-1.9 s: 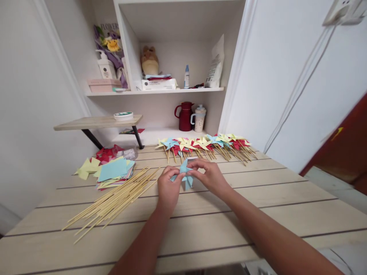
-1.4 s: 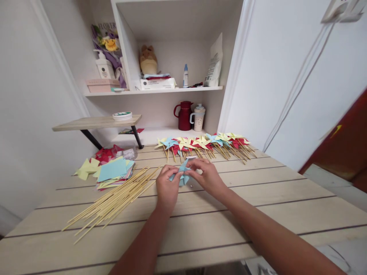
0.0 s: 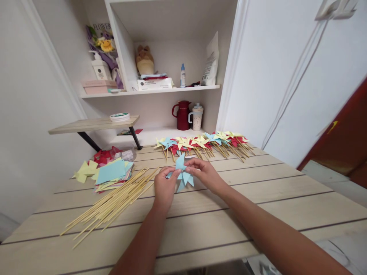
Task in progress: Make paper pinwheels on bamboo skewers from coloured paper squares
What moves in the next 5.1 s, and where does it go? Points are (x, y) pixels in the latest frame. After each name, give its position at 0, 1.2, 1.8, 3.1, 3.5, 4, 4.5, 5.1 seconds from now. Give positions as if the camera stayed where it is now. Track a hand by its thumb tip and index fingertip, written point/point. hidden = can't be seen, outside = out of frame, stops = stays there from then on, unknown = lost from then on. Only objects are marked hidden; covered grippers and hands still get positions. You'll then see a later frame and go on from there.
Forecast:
light blue paper pinwheel: (181, 172) (185, 172) (188, 170) (182, 172) (169, 167) (166, 167) (184, 172) (184, 170)
left hand: (181, 170)/(180, 171) (185, 171)/(185, 170) (172, 163)/(168, 158) (182, 172)/(180, 173) (168, 168)/(167, 171) (166, 166)/(166, 170) (184, 172)/(182, 174) (184, 171)/(182, 172)
right hand: (186, 169)/(185, 168) (189, 168)/(189, 168) (192, 164)/(190, 167) (186, 171)/(186, 173) (189, 175)/(187, 178) (189, 178)/(187, 181) (195, 161)/(191, 154) (192, 164)/(192, 159)

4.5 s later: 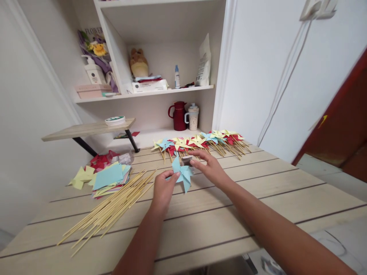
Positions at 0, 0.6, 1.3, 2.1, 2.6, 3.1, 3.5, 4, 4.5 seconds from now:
right hand: (191, 162)/(188, 154) (189, 165)/(189, 159) (187, 168)/(188, 157) (183, 174)/(182, 159) (187, 167)/(182, 157) (186, 168)/(188, 171) (186, 169)/(190, 172) (186, 170)/(190, 173) (185, 173)/(190, 176)

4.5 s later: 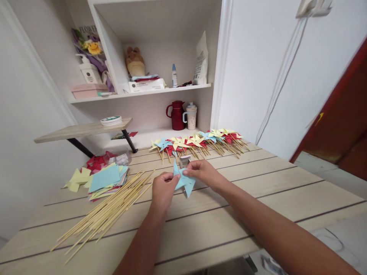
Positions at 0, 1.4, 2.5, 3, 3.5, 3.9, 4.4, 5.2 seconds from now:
light blue paper pinwheel: (183, 178) (178, 172) (179, 173) (180, 174) (183, 172) (181, 172) (175, 171) (180, 173)
left hand: (182, 175)/(181, 178) (177, 171)/(177, 174) (178, 171)/(178, 174) (180, 172)/(180, 178) (182, 171)/(182, 171) (182, 172)/(180, 173) (173, 171)/(172, 172) (179, 173)/(177, 174)
right hand: (183, 173)/(188, 176) (179, 180)/(179, 151) (180, 175)/(177, 164) (181, 175)/(180, 171) (183, 173)/(187, 172) (181, 174)/(185, 173) (189, 161)/(192, 162) (183, 170)/(182, 164)

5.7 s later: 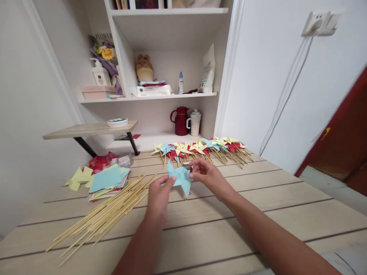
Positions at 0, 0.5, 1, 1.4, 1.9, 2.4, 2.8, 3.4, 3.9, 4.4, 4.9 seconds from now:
light blue paper pinwheel: (179, 177) (183, 181) (184, 182) (183, 181) (183, 183) (177, 176) (181, 178) (182, 181) (184, 181) (186, 182) (175, 174)
left hand: (177, 177)/(176, 178) (184, 180)/(183, 181) (186, 182)/(184, 182) (188, 185)/(187, 183) (187, 183)/(188, 184) (177, 175)/(176, 174) (181, 176)/(182, 174) (183, 180)/(183, 179) (186, 180)/(188, 179) (185, 180)/(187, 180) (177, 175)/(176, 172)
right hand: (189, 176)/(189, 166) (185, 181)/(184, 170) (188, 181)/(191, 180) (189, 181)/(192, 181) (188, 183)/(192, 183) (195, 162)/(195, 153) (190, 168)/(185, 164) (192, 165)/(190, 162) (185, 179)/(183, 171) (187, 176)/(187, 177) (196, 161)/(189, 156)

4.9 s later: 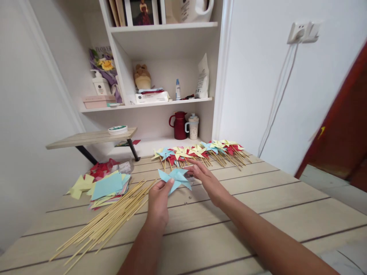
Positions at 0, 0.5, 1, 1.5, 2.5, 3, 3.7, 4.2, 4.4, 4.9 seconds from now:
light blue paper pinwheel: (174, 180) (172, 181) (178, 184) (181, 185) (188, 179) (186, 180) (181, 180) (182, 183) (181, 183) (175, 182)
left hand: (177, 180)/(175, 177) (173, 180)/(172, 179) (174, 178)/(178, 180) (180, 180)/(185, 194) (186, 185)/(181, 175) (189, 187)/(187, 183) (181, 182)/(181, 182) (182, 182)/(181, 182) (186, 183)/(184, 182) (177, 181)/(177, 184)
right hand: (194, 166)/(188, 161) (182, 187)/(182, 167) (189, 174)/(189, 171) (186, 183)/(183, 176) (192, 173)/(191, 171) (190, 174)/(190, 171) (186, 176)/(186, 171) (184, 180)/(188, 174) (182, 182)/(185, 175) (189, 182)/(188, 179)

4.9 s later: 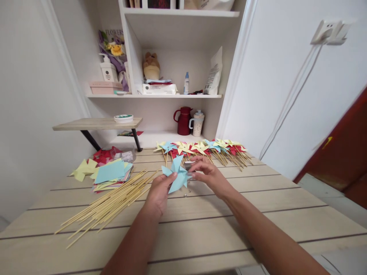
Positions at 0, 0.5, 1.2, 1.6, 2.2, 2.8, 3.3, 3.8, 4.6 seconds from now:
light blue paper pinwheel: (177, 174) (179, 179) (173, 172) (180, 177) (176, 175) (179, 180) (181, 180) (185, 182) (180, 176)
left hand: (180, 173)/(179, 176) (184, 176)/(183, 175) (176, 170)/(175, 171) (183, 175)/(181, 176) (179, 173)/(177, 176) (182, 175)/(182, 173) (183, 176)/(182, 175) (186, 179)/(185, 179) (183, 176)/(183, 176)
right hand: (191, 175)/(190, 172) (185, 178)/(185, 179) (191, 172)/(190, 170) (186, 178)/(185, 175) (186, 177)/(184, 176) (185, 178)/(185, 181) (187, 175)/(184, 165) (190, 173)/(189, 157) (184, 178)/(186, 181)

